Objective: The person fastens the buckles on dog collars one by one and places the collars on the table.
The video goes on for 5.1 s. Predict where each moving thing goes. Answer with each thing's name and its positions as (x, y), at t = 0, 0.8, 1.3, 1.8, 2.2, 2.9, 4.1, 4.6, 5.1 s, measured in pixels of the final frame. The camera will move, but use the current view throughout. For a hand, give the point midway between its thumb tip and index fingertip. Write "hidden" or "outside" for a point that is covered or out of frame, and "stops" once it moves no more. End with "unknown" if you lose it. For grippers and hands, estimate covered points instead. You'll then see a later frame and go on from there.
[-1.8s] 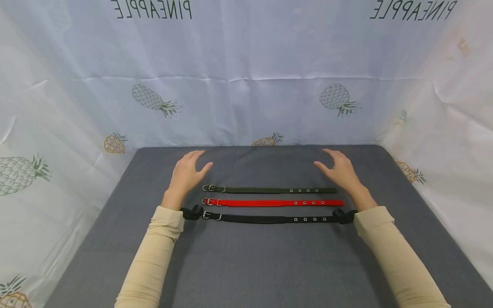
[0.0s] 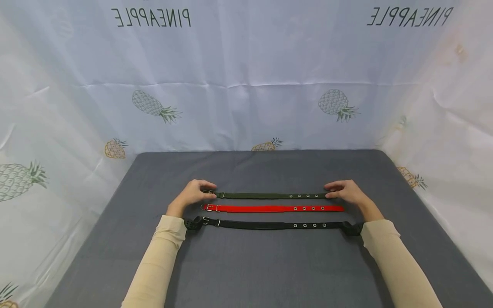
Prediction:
dark green dog collar: (270, 196) (269, 195) (269, 186) (269, 185) (268, 176) (268, 174) (265, 196) (263, 201) (265, 202)
left hand: (214, 194) (214, 197) (211, 187) (209, 183) (206, 182) (207, 179) (232, 181) (241, 183) (248, 187)
right hand: (327, 193) (326, 198) (327, 189) (331, 184) (334, 179) (332, 176) (296, 175) (285, 181) (276, 185)

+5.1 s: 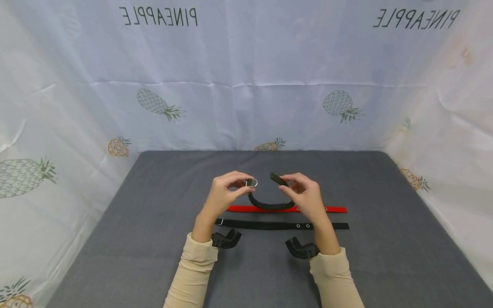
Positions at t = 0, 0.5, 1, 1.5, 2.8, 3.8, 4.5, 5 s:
left hand: (253, 187) (258, 189) (259, 190) (261, 192) (265, 186) stops
right hand: (281, 185) (274, 190) (270, 193) (269, 194) (271, 184) stops

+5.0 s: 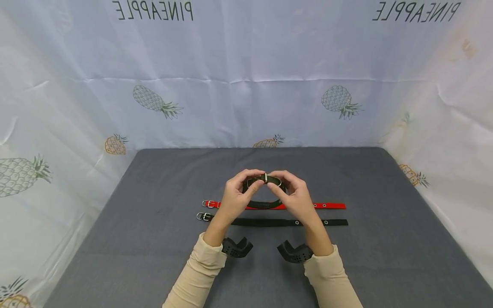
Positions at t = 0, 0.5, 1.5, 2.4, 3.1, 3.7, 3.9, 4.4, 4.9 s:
left hand: (264, 180) (266, 182) (263, 181) (257, 177) (249, 171) (248, 172) (249, 172) (263, 182) (264, 183)

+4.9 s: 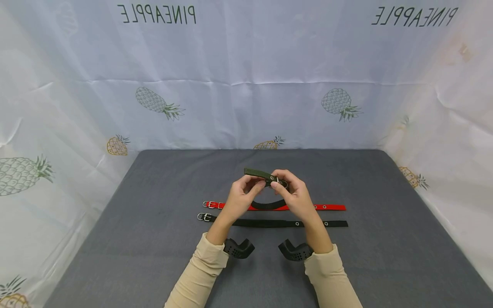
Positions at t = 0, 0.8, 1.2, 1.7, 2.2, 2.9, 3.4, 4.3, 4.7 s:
right hand: (271, 182) (269, 181) (269, 181) (267, 182) (267, 183) (269, 183) (272, 184) (285, 180) (285, 176)

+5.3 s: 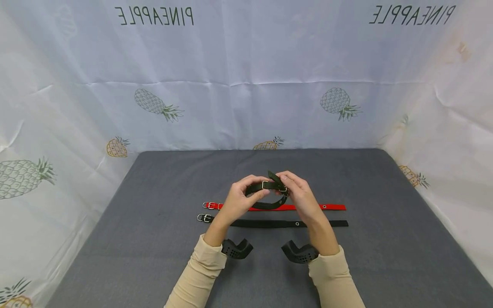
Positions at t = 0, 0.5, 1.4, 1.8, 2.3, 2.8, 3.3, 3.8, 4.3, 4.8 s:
left hand: (270, 190) (268, 191) (268, 189) (267, 189) (268, 190) (265, 187) (265, 187) (266, 188) (266, 188) (259, 183)
right hand: (277, 179) (278, 185) (278, 189) (277, 190) (275, 189) (277, 187) (277, 188) (276, 189) (277, 189) (282, 187)

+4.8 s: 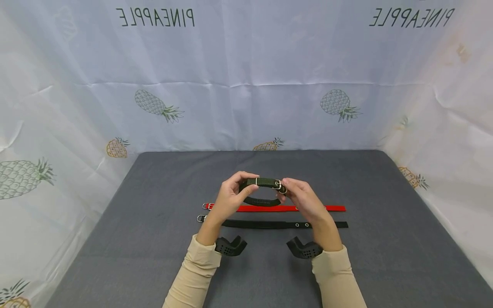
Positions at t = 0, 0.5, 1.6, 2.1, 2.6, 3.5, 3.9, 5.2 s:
dark green dog collar: (263, 190) (262, 188) (266, 188) (272, 185) (280, 178) (293, 167) (300, 167) (307, 174)
left hand: (258, 184) (256, 183) (257, 182) (246, 179) (234, 183) (224, 190) (222, 193) (220, 196)
right hand: (282, 189) (282, 189) (285, 189) (288, 187) (295, 182) (305, 177) (310, 180) (313, 184)

